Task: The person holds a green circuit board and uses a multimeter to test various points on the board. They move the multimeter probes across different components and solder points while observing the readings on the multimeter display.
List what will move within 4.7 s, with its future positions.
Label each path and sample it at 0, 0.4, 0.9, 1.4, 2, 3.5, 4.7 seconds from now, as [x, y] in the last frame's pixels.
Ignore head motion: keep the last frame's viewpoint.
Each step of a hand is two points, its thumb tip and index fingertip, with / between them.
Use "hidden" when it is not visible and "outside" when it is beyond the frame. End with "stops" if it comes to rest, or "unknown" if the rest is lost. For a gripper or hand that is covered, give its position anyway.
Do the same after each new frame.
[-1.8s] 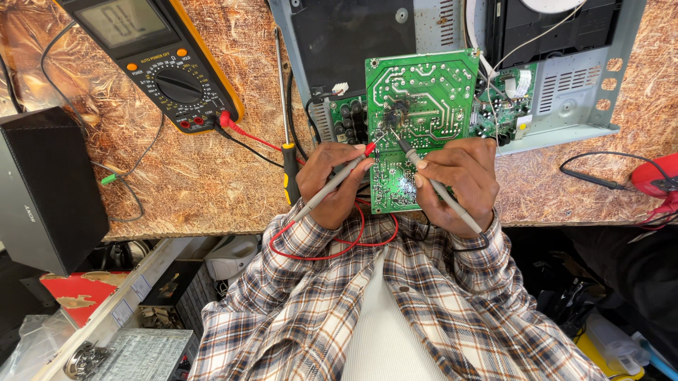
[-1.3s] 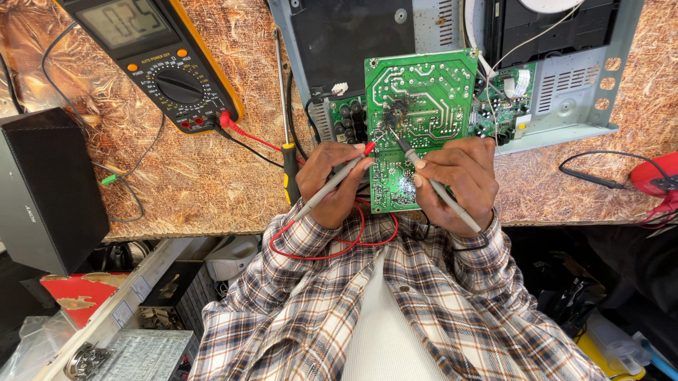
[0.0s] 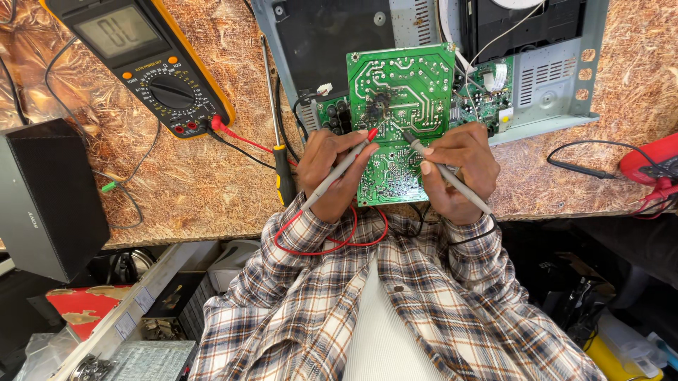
black-tipped grey multimeter probe: [446, 171] [444, 171] [443, 170] [441, 172] [448, 174] [440, 173] [477, 173]
left hand: [377, 143]/[366, 129] [379, 142]/[367, 127] [376, 143]/[368, 129] [375, 145]/[366, 130] [369, 143]/[361, 130] [374, 146]/[367, 129] [385, 154]/[376, 138]
right hand: [426, 160]/[424, 158] [424, 159]/[422, 157] [424, 158]/[421, 156] [422, 160]/[420, 157] [429, 160]/[426, 155] [421, 164]/[418, 158] [466, 161]/[461, 157]

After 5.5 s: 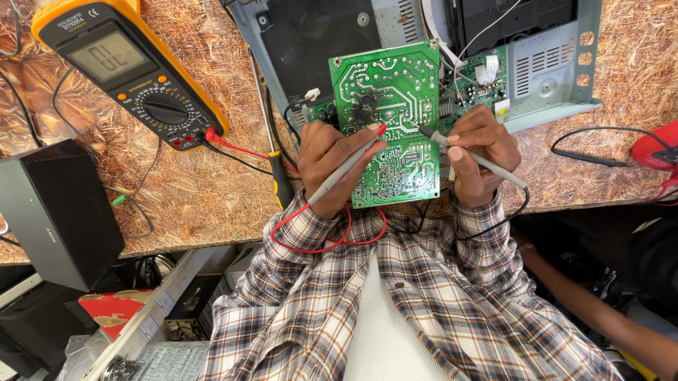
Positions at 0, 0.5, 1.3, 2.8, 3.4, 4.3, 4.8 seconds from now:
red-tipped grey multimeter probe: [347, 165] [351, 165] [348, 165] [349, 164] [348, 164] [283, 202] [294, 203]
black-tipped grey multimeter probe: [472, 157] [473, 156] [472, 155] [473, 152] [471, 152] [481, 188] [468, 226]
left hand: [381, 141]/[377, 127] [387, 142]/[383, 124] [385, 148]/[380, 129] [387, 145]/[384, 126] [388, 147]/[385, 126] [311, 177]/[306, 168] [321, 184]/[319, 176]
right hand: [457, 146]/[453, 145] [456, 145]/[452, 143] [458, 143]/[454, 142] [462, 141]/[457, 140] [461, 142]/[454, 140] [467, 180]/[467, 175] [454, 218]/[452, 211]

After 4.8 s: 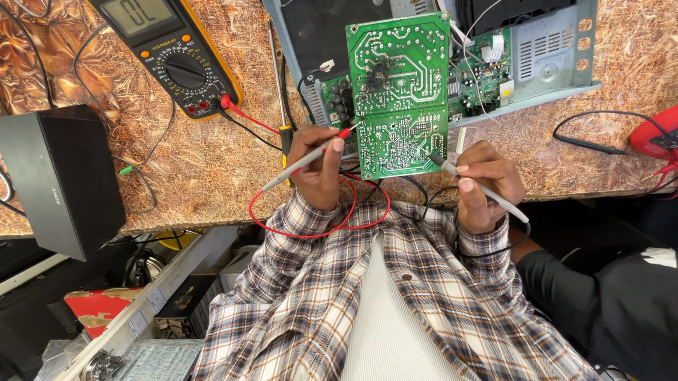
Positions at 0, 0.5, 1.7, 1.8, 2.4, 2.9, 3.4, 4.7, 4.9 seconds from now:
green circuit board with burn mark: [400, 96] [400, 96] [408, 91] [412, 87] [432, 24] [424, 24] [408, 83] [410, 62] [409, 74]
red-tipped grey multimeter probe: [307, 159] [309, 162] [318, 211] [313, 212] [313, 211] [312, 213] [309, 208] [320, 202] [311, 203]
black-tipped grey multimeter probe: [479, 187] [495, 185] [491, 179] [504, 170] [562, 66] [542, 72] [484, 174] [515, 111] [507, 141]
left hand: [336, 140]/[334, 134] [337, 144]/[333, 136] [338, 195]/[335, 181] [332, 194]/[330, 181] [335, 193]/[333, 180] [333, 196]/[330, 184] [325, 192]/[317, 179] [339, 184]/[329, 174] [332, 182]/[322, 171]
right hand: [465, 180]/[463, 174] [483, 181]/[477, 162] [456, 167]/[456, 165] [469, 157]/[469, 154] [501, 26]/[515, 44] [499, 28]/[498, 59] [451, 165]/[453, 166] [478, 108]/[480, 103] [467, 138]/[466, 142]

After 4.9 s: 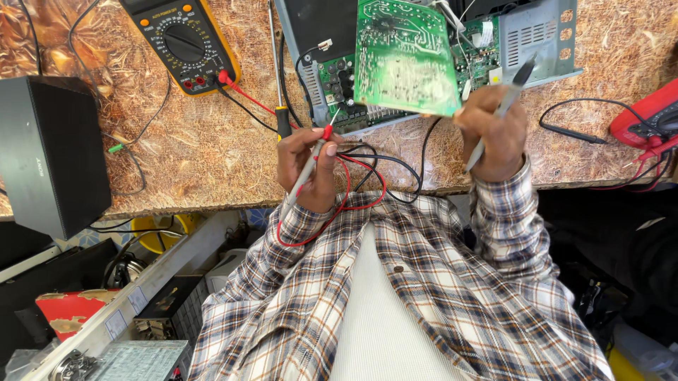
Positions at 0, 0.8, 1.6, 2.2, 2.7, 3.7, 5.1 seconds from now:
green circuit board with burn mark: [405, 55] [400, 74] [390, 50] [363, 31] stops
red-tipped grey multimeter probe: [308, 168] [325, 154] [290, 124] [295, 134] [290, 132] [290, 70] [291, 64]
black-tipped grey multimeter probe: [500, 113] [460, 153] [485, 113] [451, 97] [463, 91] [421, 55] [414, 50]
left hand: [330, 146]/[320, 136] [357, 131]/[340, 123] [333, 91]/[321, 85] [327, 104]/[314, 100] [318, 103]/[306, 98] [334, 54]/[327, 39] [332, 47]/[327, 38]
right hand: [462, 111]/[461, 116] [430, 147]/[428, 148] [440, 115]/[445, 112] [419, 91]/[421, 90] [431, 95]/[429, 80] [406, 53]/[401, 55] [399, 48]/[393, 54]

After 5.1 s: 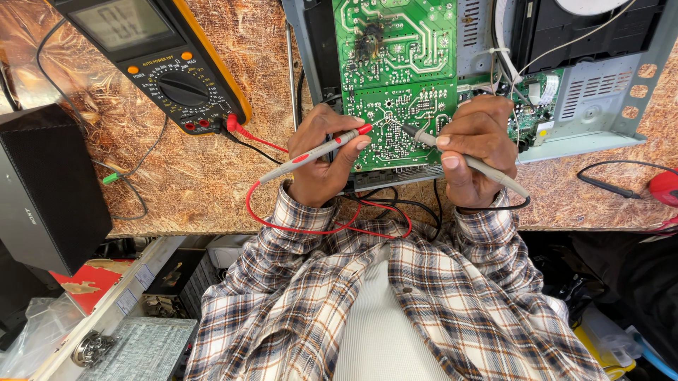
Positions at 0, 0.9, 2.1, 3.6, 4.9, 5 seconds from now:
red-tipped grey multimeter probe: [317, 152] [315, 154] [318, 154] [321, 156] [367, 201] [374, 201]
black-tipped grey multimeter probe: [466, 158] [468, 155] [470, 155] [475, 154] [534, 133] [530, 132]
left hand: [368, 136]/[362, 121] [366, 139]/[363, 124] [368, 138]/[365, 122] [372, 139]/[367, 123] [405, 163]/[402, 159] [410, 162]/[409, 158]
right hand: [449, 156]/[439, 150] [452, 152]/[441, 144] [456, 150]/[442, 142] [460, 151]/[446, 142] [538, 116]/[519, 120] [532, 117]/[515, 120]

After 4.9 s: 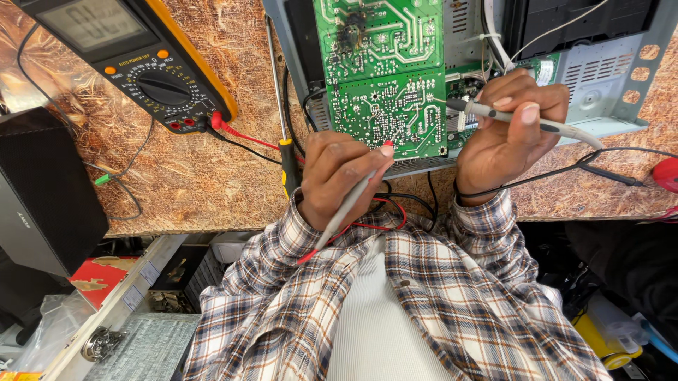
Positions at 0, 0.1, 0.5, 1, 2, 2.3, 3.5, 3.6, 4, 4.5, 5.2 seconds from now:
red-tipped grey multimeter probe: [353, 197] [360, 196] [369, 182] stops
black-tipped grey multimeter probe: [524, 121] [520, 120] [519, 121] [512, 131] [509, 139] stops
left hand: [391, 156]/[386, 152] [396, 155]/[394, 151] [403, 145]/[405, 127] [405, 139]/[407, 121] [405, 139]/[408, 123] [405, 145]/[409, 126] [407, 139]/[412, 123] stops
right hand: [528, 104]/[509, 108] [521, 104]/[505, 108] [517, 103]/[496, 110] [508, 112]/[489, 117] [500, 123]/[482, 125] [505, 129]/[486, 129] [500, 126]/[482, 126] stops

